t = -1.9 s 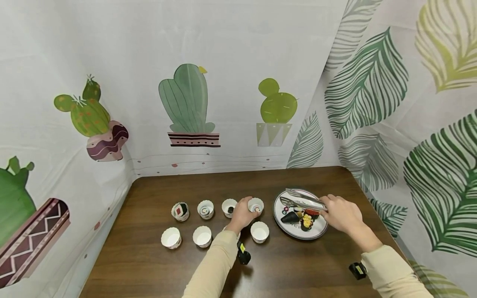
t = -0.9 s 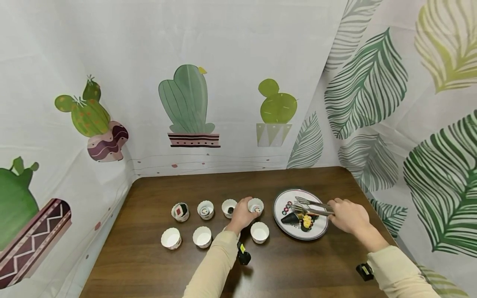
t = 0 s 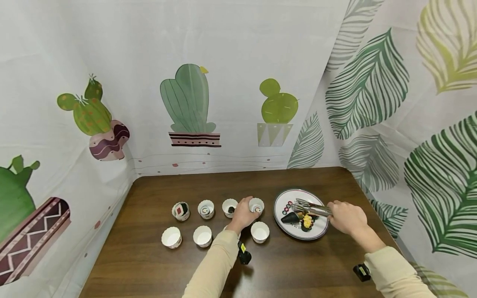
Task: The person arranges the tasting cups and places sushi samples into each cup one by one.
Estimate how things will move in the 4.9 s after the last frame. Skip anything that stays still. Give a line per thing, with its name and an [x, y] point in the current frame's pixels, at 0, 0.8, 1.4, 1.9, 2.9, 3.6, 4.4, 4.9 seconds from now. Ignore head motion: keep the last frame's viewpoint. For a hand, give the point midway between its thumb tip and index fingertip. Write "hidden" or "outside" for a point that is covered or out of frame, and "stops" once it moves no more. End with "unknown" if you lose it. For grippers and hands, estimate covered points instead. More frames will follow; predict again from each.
metal tongs: [314, 208] [314, 209] [315, 210] [314, 210] [312, 205] [310, 203] [300, 201] [289, 200]
sushi roll with yellow-green center: [298, 207] [297, 206] [297, 206] [297, 206] [294, 201] [291, 200] [281, 198] [271, 196]
left hand: [257, 205] [255, 202] [238, 204] [223, 207] [183, 221] [175, 234] stops
right hand: [333, 215] [333, 216] [332, 216] [332, 217] [330, 212] [327, 211] [318, 207] [307, 206]

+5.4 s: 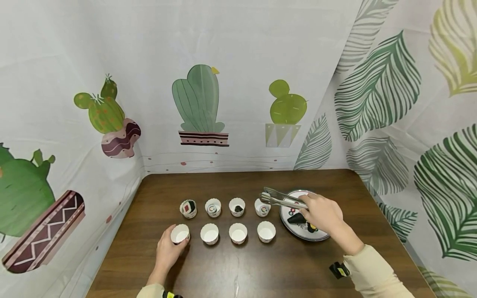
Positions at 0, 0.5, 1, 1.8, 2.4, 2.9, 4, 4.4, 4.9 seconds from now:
metal tongs: [285, 199] [271, 201] [256, 202] [235, 209] [221, 213] [210, 217] [197, 226] stops
sushi roll with yellow-green center: [266, 197] [254, 198] [238, 202] [217, 208] [203, 213] [193, 219] [181, 230] stops
right hand: [303, 205] [289, 205] [274, 207] [252, 212] [238, 215] [228, 219] [215, 226] stops

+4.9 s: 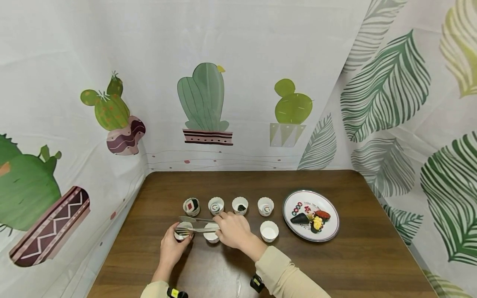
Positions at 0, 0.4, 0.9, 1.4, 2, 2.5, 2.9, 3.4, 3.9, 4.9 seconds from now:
metal tongs: [199, 225] [200, 225] [206, 221] [216, 219] [231, 215] [250, 211] [263, 208] [283, 211] [300, 211] [320, 216]
right hand: [218, 227] [220, 225] [226, 222] [234, 221] [248, 219] [268, 216] [281, 215] [300, 218] [319, 219] [340, 222]

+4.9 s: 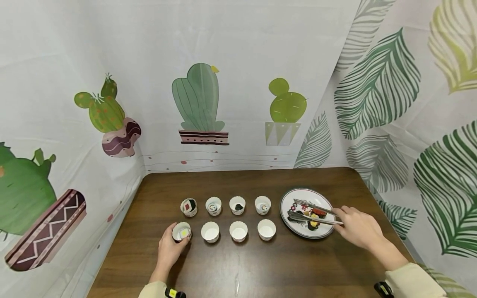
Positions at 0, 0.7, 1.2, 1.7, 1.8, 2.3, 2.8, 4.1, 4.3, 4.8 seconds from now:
metal tongs: [316, 214] [319, 217] [318, 218] [317, 218] [317, 219] [317, 217] [318, 217] [315, 208] [313, 206] [305, 205]
cone-shaped seaweed hand roll: [297, 216] [297, 216] [297, 216] [297, 215] [297, 215] [295, 214] [296, 213] [293, 204] [290, 202] [282, 201]
left hand: [183, 231] [182, 232] [182, 233] [182, 233] [182, 233] [179, 230] [180, 226] [209, 228] [211, 229] [212, 230]
right hand: [336, 218] [339, 221] [338, 222] [338, 222] [338, 222] [337, 220] [338, 219] [337, 212] [334, 211] [325, 208]

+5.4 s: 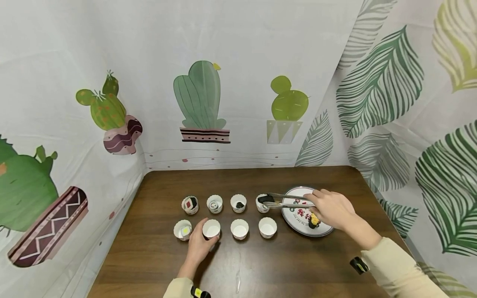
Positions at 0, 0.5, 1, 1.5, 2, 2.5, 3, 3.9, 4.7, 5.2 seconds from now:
metal tongs: [290, 201] [275, 204] [260, 204] [243, 211] [235, 214] [234, 215] [230, 217] [234, 217] [246, 209] [260, 202]
cone-shaped seaweed hand roll: [267, 199] [252, 204] [238, 207] [223, 215] [216, 220] [215, 221] [213, 226] stops
right hand: [311, 202] [295, 203] [278, 203] [261, 207] [253, 208] [251, 210] [247, 211] [250, 213] [262, 207] [277, 203]

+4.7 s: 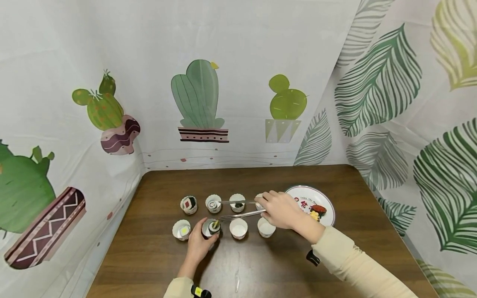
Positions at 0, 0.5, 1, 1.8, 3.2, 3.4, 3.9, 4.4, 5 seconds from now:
metal tongs: [244, 209] [258, 202] [273, 199] [298, 199] [331, 205] [331, 205] [333, 206] [339, 212] [338, 213]
right hand: [261, 207] [275, 203] [291, 200] [317, 202] [351, 210] [353, 211] [354, 212] [358, 217] [358, 219]

